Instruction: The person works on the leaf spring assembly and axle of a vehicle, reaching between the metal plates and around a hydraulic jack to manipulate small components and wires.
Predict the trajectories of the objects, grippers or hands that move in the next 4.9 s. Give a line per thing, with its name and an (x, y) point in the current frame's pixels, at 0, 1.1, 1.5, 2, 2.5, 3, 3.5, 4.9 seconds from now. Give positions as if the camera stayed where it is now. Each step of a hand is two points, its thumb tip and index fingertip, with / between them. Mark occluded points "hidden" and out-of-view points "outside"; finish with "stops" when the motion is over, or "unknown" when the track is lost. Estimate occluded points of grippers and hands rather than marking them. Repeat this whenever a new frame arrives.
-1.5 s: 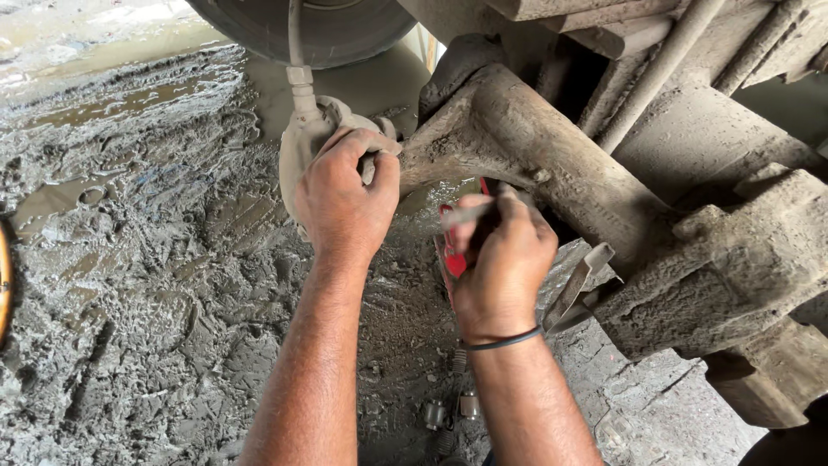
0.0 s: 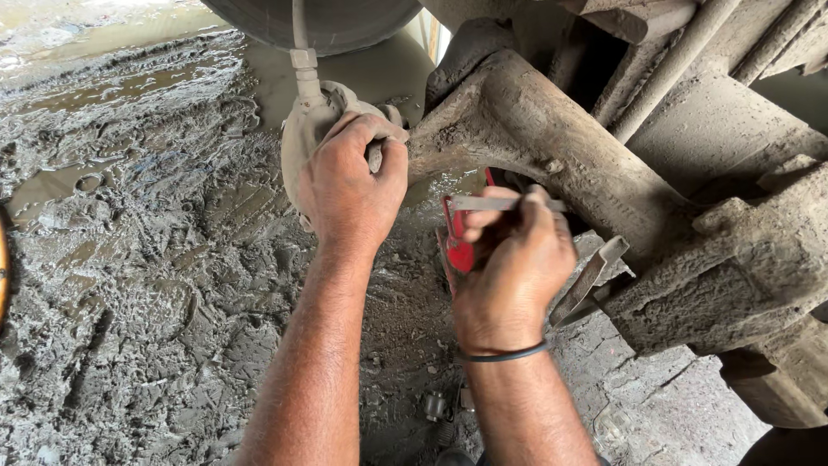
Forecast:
thin flat metal scraper blade: (498, 203) (458, 218) (514, 173) (496, 193) (472, 194) (449, 195) (451, 198) (404, 169)
left hand: (394, 139)/(398, 134) (437, 159)/(444, 139) (429, 161)/(436, 151) (430, 161)/(434, 153) (426, 163)/(434, 155) (420, 161)/(428, 152) (404, 150)/(406, 138) (362, 124)/(366, 108)
right hand: (544, 200)/(514, 188) (497, 186)/(477, 193) (499, 183)/(476, 184) (511, 177)/(479, 176) (495, 164)/(469, 180) (478, 162)/(458, 174) (483, 158)/(462, 170) (411, 174)/(409, 185)

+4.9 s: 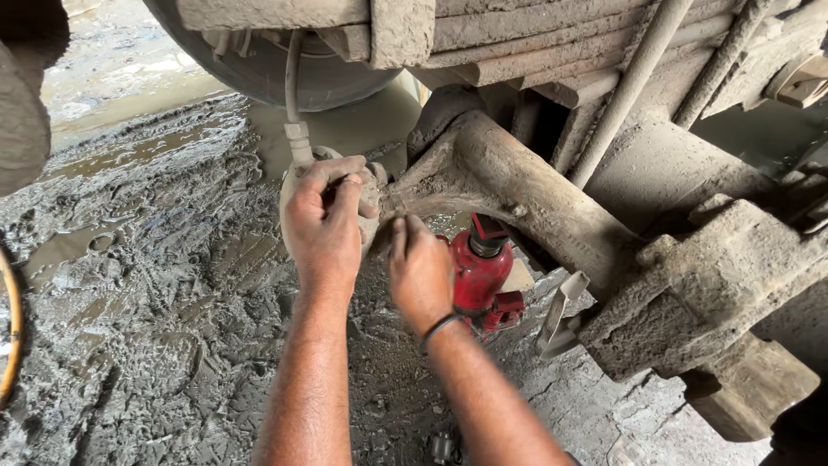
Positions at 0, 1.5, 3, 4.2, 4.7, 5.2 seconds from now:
thin flat metal scraper blade: (395, 217) (389, 220) (478, 242) (487, 259) (484, 248) (479, 252)
left hand: (355, 181)/(357, 167) (346, 181)/(352, 167) (352, 179)/(357, 169) (390, 186)/(392, 180) (436, 217)/(448, 198) (465, 221)/(451, 242)
right hand: (401, 222)/(400, 231) (388, 244)/(396, 247) (494, 210)/(476, 206) (511, 222)/(492, 214) (495, 206)/(482, 206) (488, 198)/(470, 204)

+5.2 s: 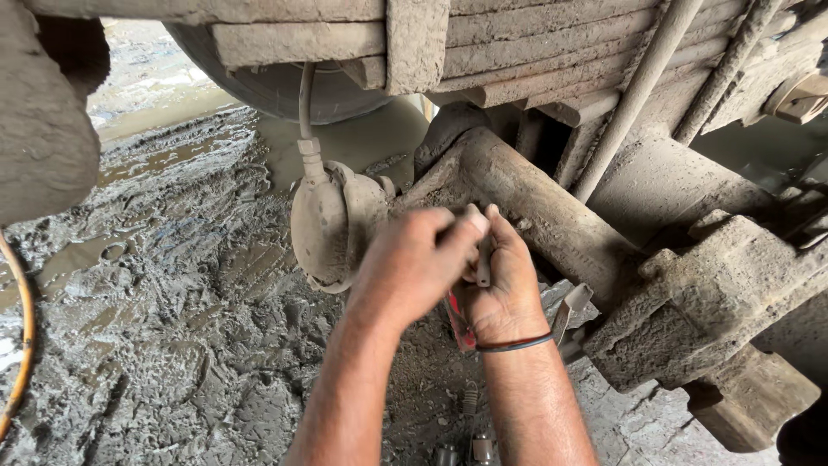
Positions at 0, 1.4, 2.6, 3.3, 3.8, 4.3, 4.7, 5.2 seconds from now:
thin flat metal scraper blade: (484, 259) (456, 203) (411, 204) (412, 202) (414, 198) (425, 191) (431, 186) (443, 181)
left hand: (471, 229)/(457, 250) (413, 193)/(407, 202) (404, 218)/(400, 212) (404, 217)/(399, 211) (401, 215)/(391, 188) (410, 219)/(410, 197) (417, 210)/(408, 191) (431, 212)/(431, 190)
right hand: (493, 207)/(475, 212) (462, 219)/(465, 203) (385, 253)/(405, 221) (370, 245)/(404, 214) (362, 243)/(405, 207) (373, 228)/(419, 195) (389, 220)/(430, 189) (400, 219)/(442, 186)

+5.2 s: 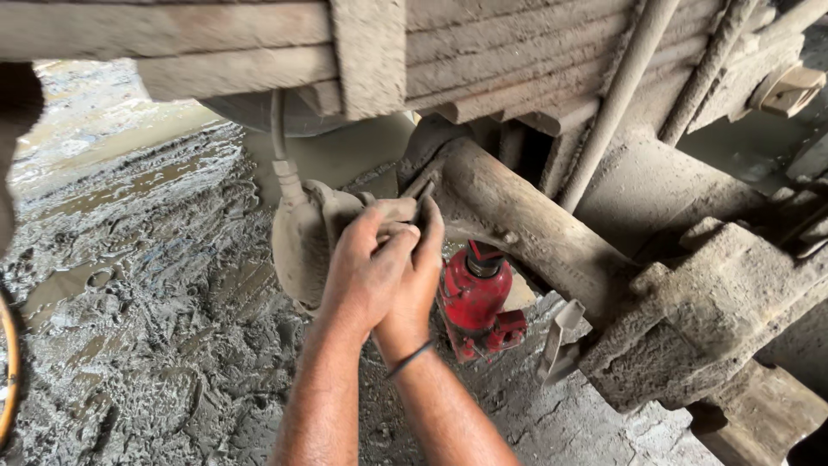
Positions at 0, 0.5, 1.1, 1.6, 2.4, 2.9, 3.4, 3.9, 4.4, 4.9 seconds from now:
thin flat metal scraper blade: (426, 193) (425, 195) (437, 196) (457, 166) (388, 230) (394, 255) (386, 220) (400, 241) (410, 228) (388, 249)
left hand: (414, 226)/(414, 203) (414, 225)/(408, 208) (419, 230)/(425, 211) (374, 220)/(374, 203) (364, 217)/(372, 201) stops
right hand: (383, 234)/(425, 197) (382, 236)/(423, 201) (441, 243)/(448, 203) (464, 204)/(465, 171) (418, 259)/(405, 229) (417, 268)/(398, 243) (415, 256)/(398, 222) (414, 266)/(413, 240) (416, 255)/(415, 258) (396, 268)/(395, 269)

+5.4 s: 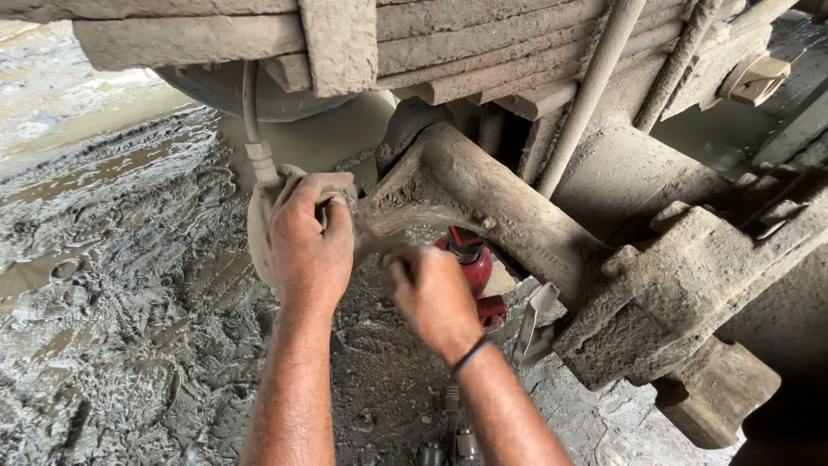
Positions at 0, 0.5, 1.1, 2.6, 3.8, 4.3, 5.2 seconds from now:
thin flat metal scraper blade: (375, 251) (400, 235) (388, 220) hidden (374, 205) (382, 208) (396, 196)
left hand: (338, 199)/(346, 184) (343, 203)/(352, 186) (345, 206)/(354, 188) (351, 208)/(351, 192) (351, 202)/(353, 190) (352, 207)/(356, 193) (357, 210)/(360, 193)
right hand: (391, 256)/(383, 253) (404, 249)/(400, 251) (387, 245)/(389, 253) (363, 233)/(343, 247) (372, 229)/(361, 244) (377, 232)/(360, 235) (404, 217)/(384, 230)

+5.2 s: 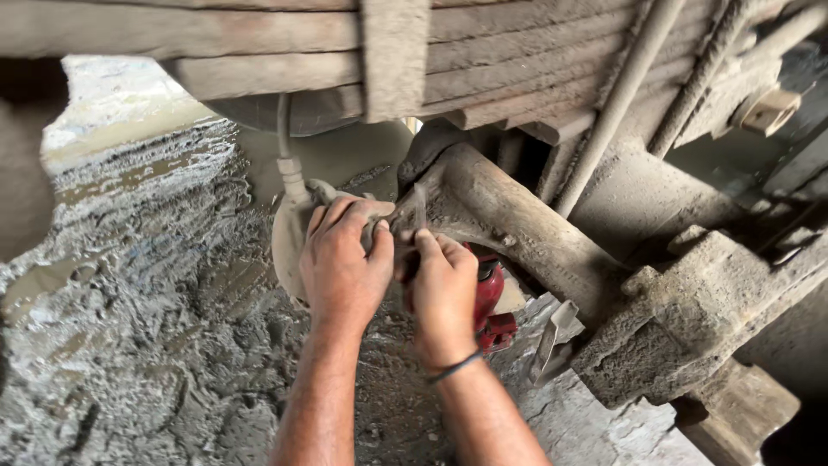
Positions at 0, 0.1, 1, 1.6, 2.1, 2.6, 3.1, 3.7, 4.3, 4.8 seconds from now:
thin flat metal scraper blade: (419, 212) (419, 214) (443, 211) (458, 209) (414, 207) (426, 209) hidden hidden hidden hidden
right hand: (426, 232)/(407, 245) (428, 234)/(418, 243) (461, 198)/(461, 199) (468, 199)/(464, 200) (440, 194)/(440, 192) (448, 218)/(443, 216) (425, 265)/(421, 258) (435, 226)/(425, 214) (447, 229)/(440, 217) (436, 232)/(432, 220)

